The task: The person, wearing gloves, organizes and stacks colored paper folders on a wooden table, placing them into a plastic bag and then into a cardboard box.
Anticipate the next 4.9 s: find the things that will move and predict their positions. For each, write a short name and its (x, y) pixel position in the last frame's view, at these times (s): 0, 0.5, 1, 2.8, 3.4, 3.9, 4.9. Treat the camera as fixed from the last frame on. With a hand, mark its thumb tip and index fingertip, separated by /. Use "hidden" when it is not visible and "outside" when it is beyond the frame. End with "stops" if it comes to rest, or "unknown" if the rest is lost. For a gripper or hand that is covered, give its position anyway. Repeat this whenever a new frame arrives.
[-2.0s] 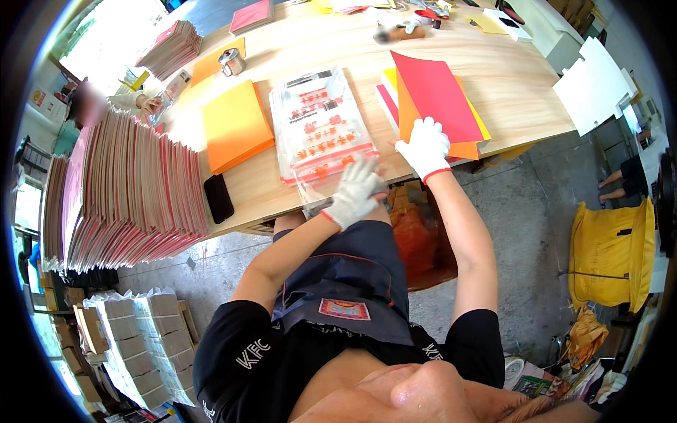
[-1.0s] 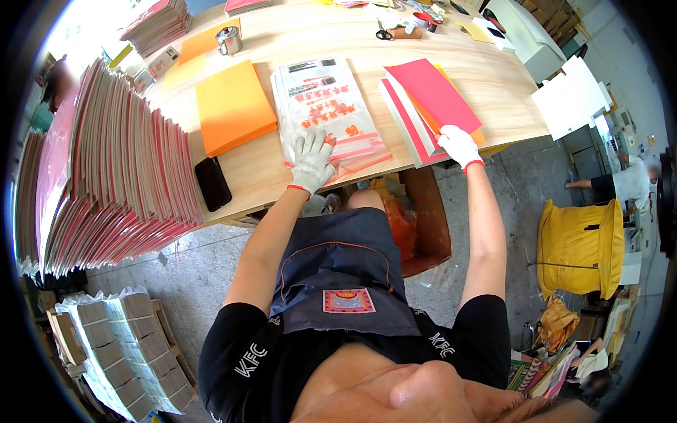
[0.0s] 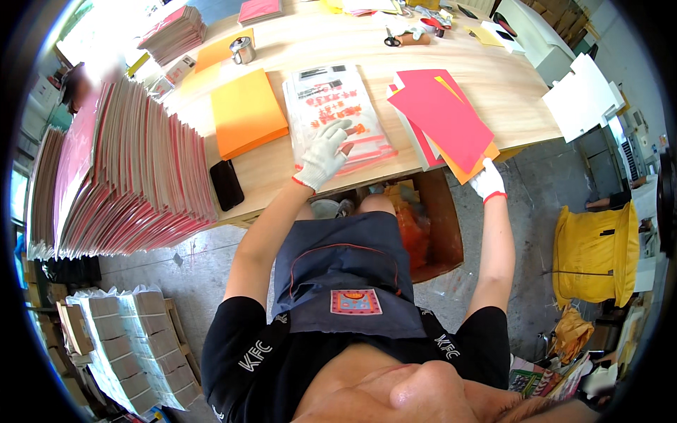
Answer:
pink, orange and yellow paper set: (444, 125) (379, 120) (375, 143) (403, 186) (380, 201) (341, 142) (342, 145)
clear plastic bag with red print: (338, 116) (338, 116) (338, 116) (333, 111) (369, 181) (341, 145) (342, 149)
left hand: (348, 147)/(353, 131) (323, 116)/(310, 91) (324, 137)/(321, 127) (332, 161)/(341, 149) (366, 173)/(358, 167) (351, 201)/(357, 197) (313, 204)/(318, 207)
right hand: (481, 157)/(480, 156) (438, 150)/(446, 154) (425, 147)/(438, 130) (446, 218)/(442, 208) (422, 237)/(418, 229) (374, 190)/(365, 187) (385, 204)/(377, 197)

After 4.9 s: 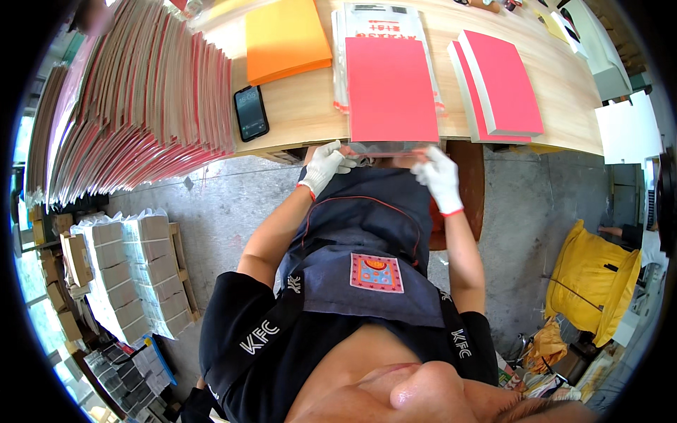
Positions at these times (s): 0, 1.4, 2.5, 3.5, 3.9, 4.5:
pink, orange and yellow paper set: (390, 91) (385, 103) (78, 88) (78, 74) stops
clear plastic bag with red print: (390, 95) (385, 103) (77, 89) (78, 74) stops
orange and yellow paper sheets: (286, 38) (286, 38) (286, 38) (286, 38) (288, 32) (260, 10)
left hand: (346, 147)/(350, 151) (347, 145)/(339, 135) (46, 179)/(40, 160) (375, 86)/(372, 67) (312, 65)/(305, 48) (268, 29)/(273, 24)
right hand: (424, 166)/(418, 156) (425, 148)/(429, 152) (113, 55)/(120, 71) (436, 168)/(437, 156) (422, 176)/(423, 167) (496, 116)/(511, 111)

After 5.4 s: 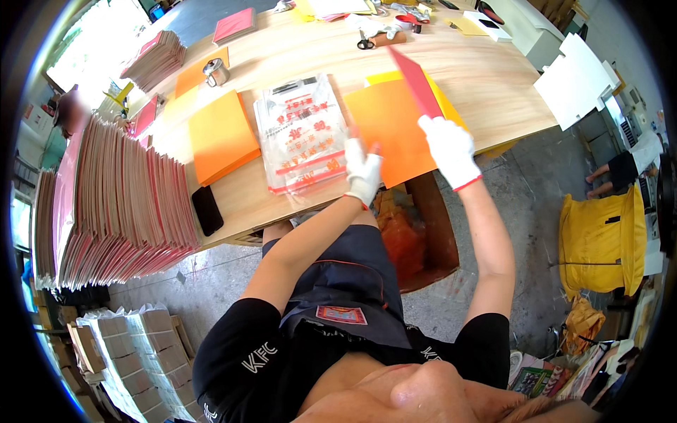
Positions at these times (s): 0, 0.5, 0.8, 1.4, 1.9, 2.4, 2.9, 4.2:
pink paper sheets: (417, 85) (418, 103) (413, 106) (414, 104) (414, 105) (418, 123) (365, 122) (348, 151)
orange and yellow paper sheets: (397, 127) (401, 118) (393, 116) (394, 114) (403, 114) (410, 134) (362, 135) (351, 149)
left hand: (384, 146)/(370, 127) (371, 163)/(369, 147) (345, 214)/(347, 194) (299, 194)/(294, 175) (298, 193)/(296, 176) (299, 168)/(297, 149) (291, 144)/(273, 118) (301, 153)/(289, 146)
right hand: (433, 134)/(427, 126) (425, 144)/(426, 138) (417, 148)/(423, 142) (419, 147)/(424, 143) (425, 143)/(420, 128) (465, 154)/(470, 156) (419, 154)/(422, 142) (399, 177)/(398, 169)

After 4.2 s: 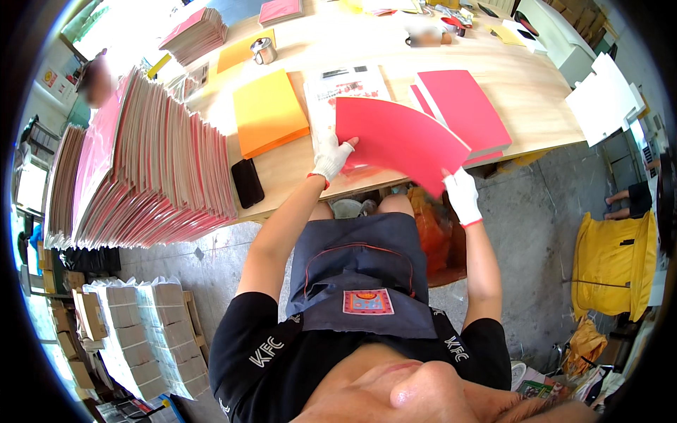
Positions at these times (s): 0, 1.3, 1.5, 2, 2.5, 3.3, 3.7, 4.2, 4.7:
pink paper sheets: (402, 140) (415, 196) (413, 195) (401, 200) (399, 214) (364, 149) (363, 150) (360, 153) (358, 163)
orange and yellow paper sheets: (402, 140) (416, 196) (413, 195) (401, 200) (399, 214) hidden hidden hidden hidden
clear plastic bag with red print: (347, 95) (356, 114) (355, 115) (362, 131) (394, 196) (363, 153) (363, 154) (360, 156) (358, 163)
left hand: (357, 135)/(345, 127) (343, 157)/(347, 153) (344, 154)/(353, 147) (348, 177)/(344, 164) (386, 206)/(385, 198) (338, 207)/(341, 208) (335, 207)/(341, 212) (335, 211)/(338, 205) (324, 205)/(324, 199)
right hand: (448, 171)/(447, 164) (459, 230)/(454, 217) (456, 228)/(451, 217) (433, 242)/(432, 227) (420, 257)/(417, 247) (361, 213)/(357, 205) (384, 201)/(385, 198) (421, 205)/(420, 185) (415, 188)/(410, 196)

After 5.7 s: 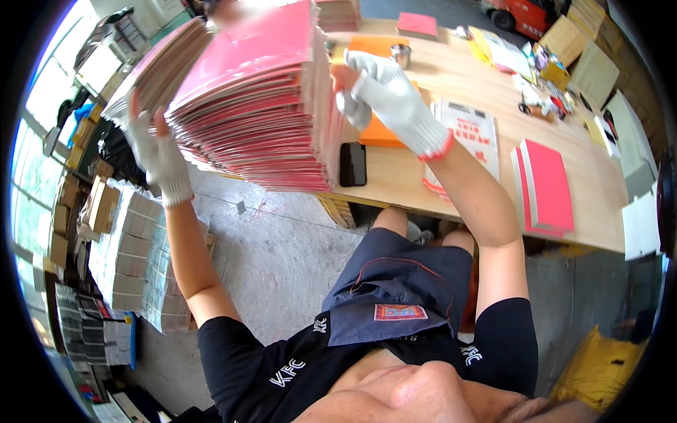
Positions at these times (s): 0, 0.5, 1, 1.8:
orange and yellow paper sheets: (379, 122) (388, 111) (387, 110) (486, 108)
left hand: (159, 112)/(139, 93) (411, 148)/(413, 134) (403, 140)/(404, 128) (511, 148)/(523, 145)
right hand: (343, 81)/(340, 92) (515, 336)/(483, 310) (536, 205)/(534, 212) (556, 218)/(557, 210)

